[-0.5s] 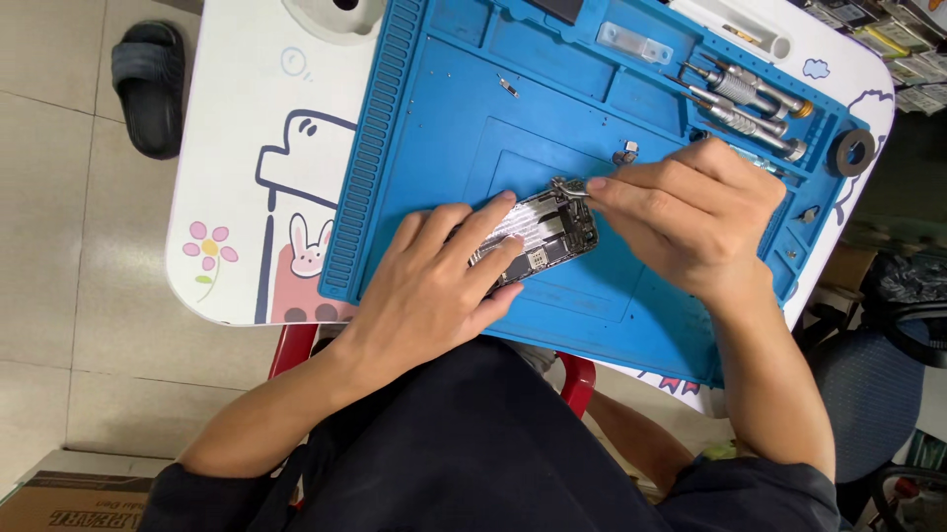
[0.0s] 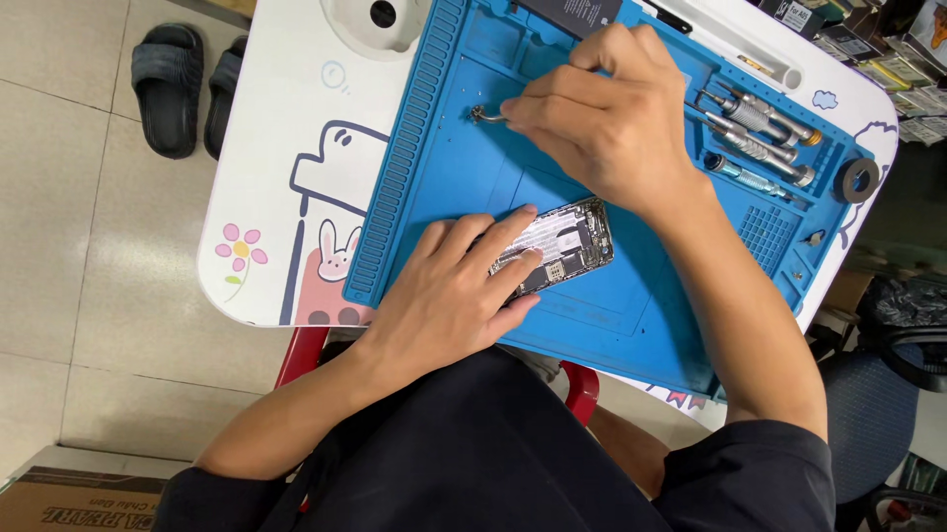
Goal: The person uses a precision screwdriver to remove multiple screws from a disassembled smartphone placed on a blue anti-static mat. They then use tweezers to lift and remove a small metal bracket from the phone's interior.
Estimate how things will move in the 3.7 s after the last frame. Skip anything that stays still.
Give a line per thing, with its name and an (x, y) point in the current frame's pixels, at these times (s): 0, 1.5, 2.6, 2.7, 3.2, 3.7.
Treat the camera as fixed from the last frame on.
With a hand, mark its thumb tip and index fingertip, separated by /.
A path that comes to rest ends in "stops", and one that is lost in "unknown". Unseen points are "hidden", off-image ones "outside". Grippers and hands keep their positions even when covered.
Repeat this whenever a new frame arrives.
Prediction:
right hand: (506, 96)/(509, 108) (514, 133)/(510, 118) (504, 138)/(502, 123) (504, 136)/(501, 123) (509, 123)/(505, 112) (509, 111)/(504, 103)

